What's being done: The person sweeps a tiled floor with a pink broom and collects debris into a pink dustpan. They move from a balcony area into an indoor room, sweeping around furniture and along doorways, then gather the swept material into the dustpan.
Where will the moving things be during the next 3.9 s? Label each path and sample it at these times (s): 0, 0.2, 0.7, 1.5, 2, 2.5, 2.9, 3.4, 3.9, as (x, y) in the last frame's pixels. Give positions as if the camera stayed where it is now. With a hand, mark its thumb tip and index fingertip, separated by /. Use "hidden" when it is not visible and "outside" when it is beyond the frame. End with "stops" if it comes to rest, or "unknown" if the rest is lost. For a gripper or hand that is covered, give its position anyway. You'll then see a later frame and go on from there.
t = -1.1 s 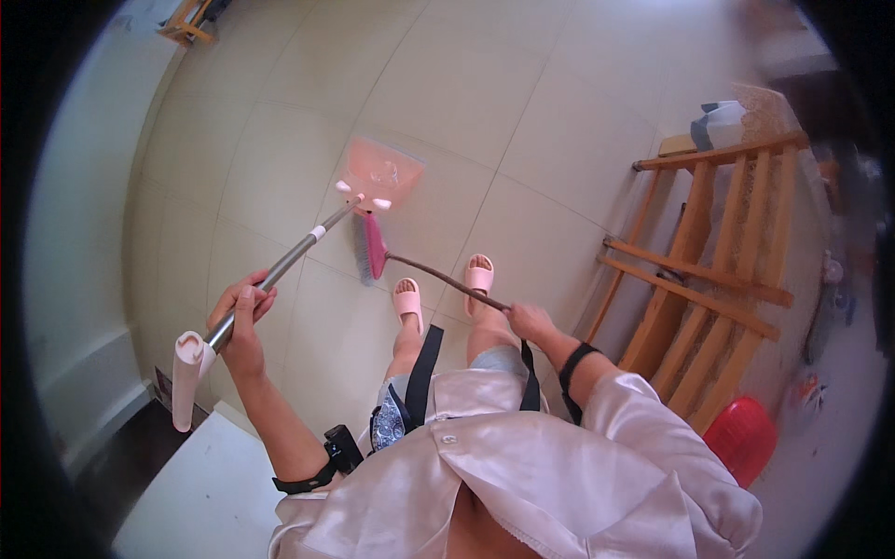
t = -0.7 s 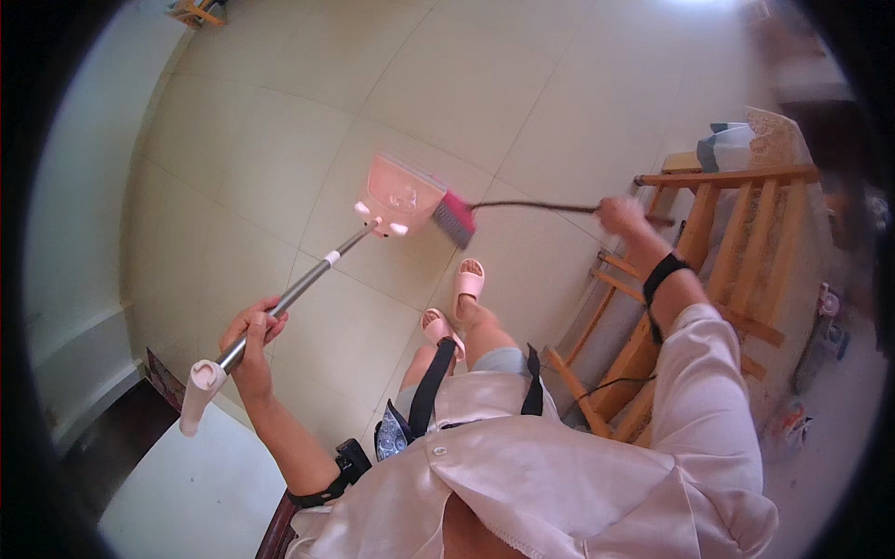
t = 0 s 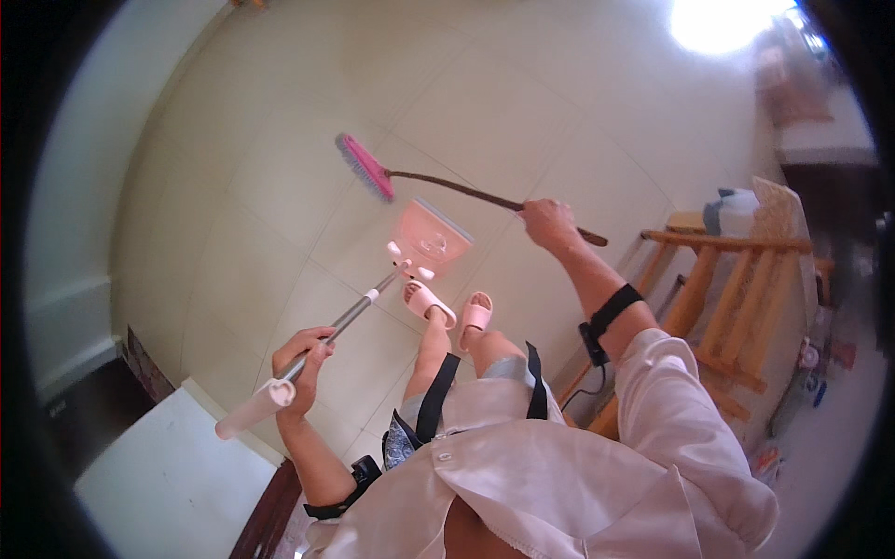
pink broom with dark handle: (427, 179) (362, 204) (387, 199) (321, 186) (287, 248) (419, 115) (293, 179) (243, 288) (286, 73)
pink long-handled dustpan: (403, 266) (384, 262) (343, 268) (298, 291) (261, 283) (241, 298) (219, 324) (233, 296) (259, 230)
left hand: (318, 346)/(325, 352) (321, 349)/(327, 354) (321, 354)/(325, 356) (295, 364)/(299, 357) (271, 367)/(271, 358) (242, 368)/(249, 361) (232, 386)/(236, 375) (281, 377)/(278, 365) (334, 332)/(334, 320)
right hand: (525, 218)/(529, 218) (453, 222)/(456, 222) (485, 204)/(495, 203) (448, 190)/(455, 189) (350, 212)/(353, 210) (525, 115)/(521, 111) (429, 184)/(418, 174) (295, 203)/(292, 207) outside/(372, 3)

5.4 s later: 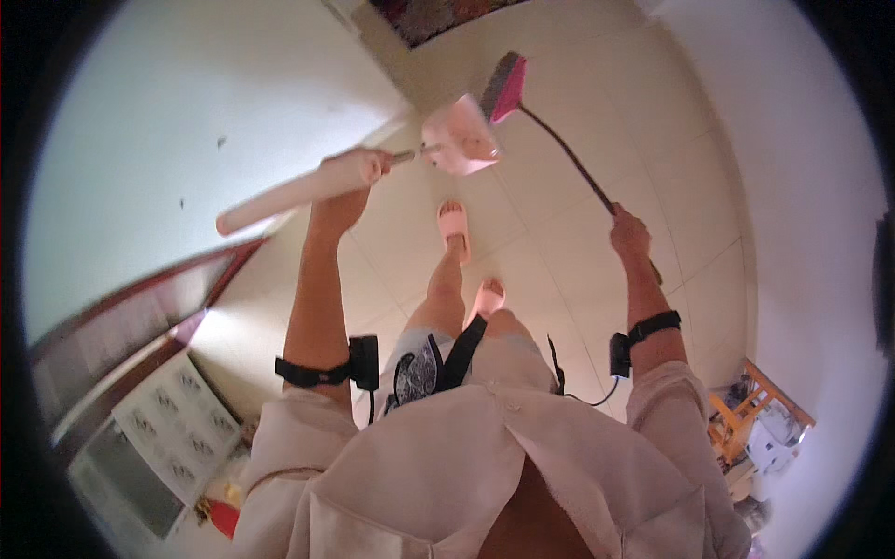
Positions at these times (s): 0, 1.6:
pink broom with dark handle: (552, 134) (552, 87)
pink long-handled dustpan: (436, 147) (485, 41)
left hand: (375, 161)/(382, 166) (455, 28)/(446, 32)
right hand: (620, 221)/(617, 208) (596, 162)/(595, 159)

